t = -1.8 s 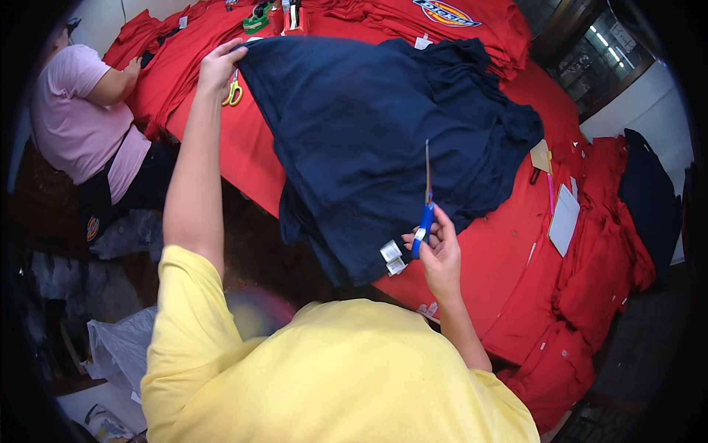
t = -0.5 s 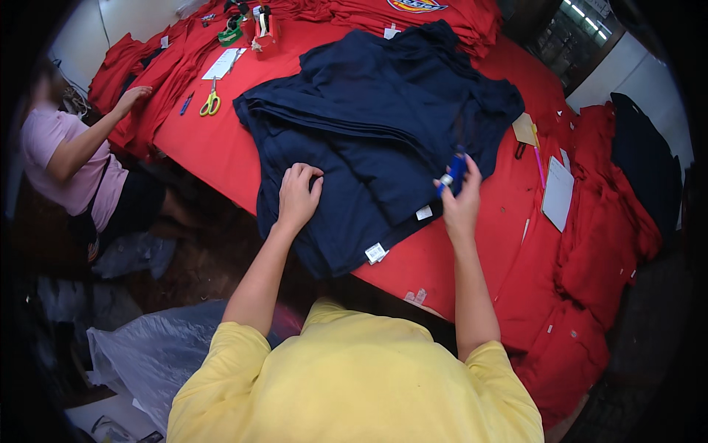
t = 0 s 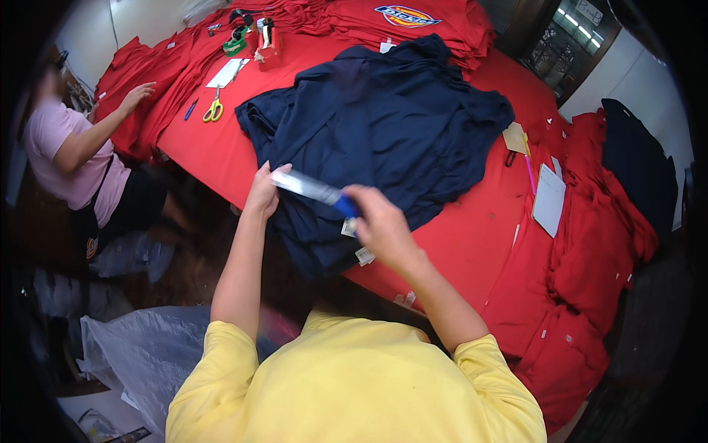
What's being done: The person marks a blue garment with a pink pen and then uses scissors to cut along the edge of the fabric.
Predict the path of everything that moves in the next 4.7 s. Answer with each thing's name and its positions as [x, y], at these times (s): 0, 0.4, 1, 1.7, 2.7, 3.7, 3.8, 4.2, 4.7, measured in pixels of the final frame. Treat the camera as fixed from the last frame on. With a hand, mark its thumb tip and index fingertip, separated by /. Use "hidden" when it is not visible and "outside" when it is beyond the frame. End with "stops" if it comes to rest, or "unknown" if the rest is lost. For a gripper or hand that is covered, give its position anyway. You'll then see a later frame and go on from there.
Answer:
blue-handled scissors: [330, 196] [325, 197] [374, 185] [465, 317] [349, 222] [339, 235] stops
navy blue garment: [371, 144] [380, 140] [389, 145] [381, 142] [362, 150] [351, 148] stops
left hand: [283, 159]/[287, 153] [306, 113]/[307, 102] [305, 53]/[303, 59] [348, 229]/[338, 208] [296, 227]/[287, 247] [310, 198]/[315, 188] [310, 202]/[313, 189] [316, 202]/[319, 189] [317, 213]/[320, 193]
right hand: [356, 220]/[347, 192] [341, 224]/[342, 193] [368, 211]/[375, 178] [470, 331]/[467, 312] [356, 250]/[358, 222] [343, 265]/[353, 232] stops

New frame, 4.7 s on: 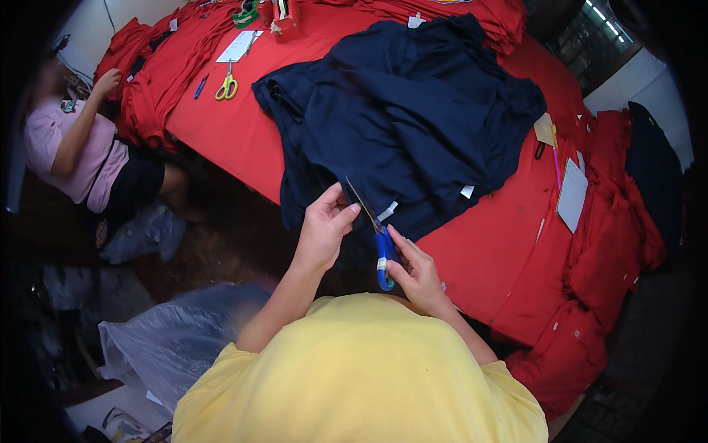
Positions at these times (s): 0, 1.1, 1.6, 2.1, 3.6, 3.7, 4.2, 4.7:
blue-handled scissors: [377, 231] [373, 219] [368, 206] [362, 192] [354, 161] [353, 162] [375, 139] [379, 194]
navy blue garment: [393, 133] [390, 127] [386, 121] [385, 118] [392, 116] stops
left hand: [356, 206]/[357, 184] [354, 209]/[357, 173] [345, 197]/[350, 164] [340, 180]/[345, 149] [335, 146]/[335, 120] [335, 148]/[335, 122] [368, 188]/[369, 168] [292, 98]/[304, 95]
right hand: [384, 263]/[390, 228] [381, 253]/[384, 218] [377, 239]/[380, 205] [369, 225]/[374, 194] [365, 190]/[365, 162] [366, 189]/[364, 162] [371, 175]/[380, 144] [387, 221]/[389, 192]

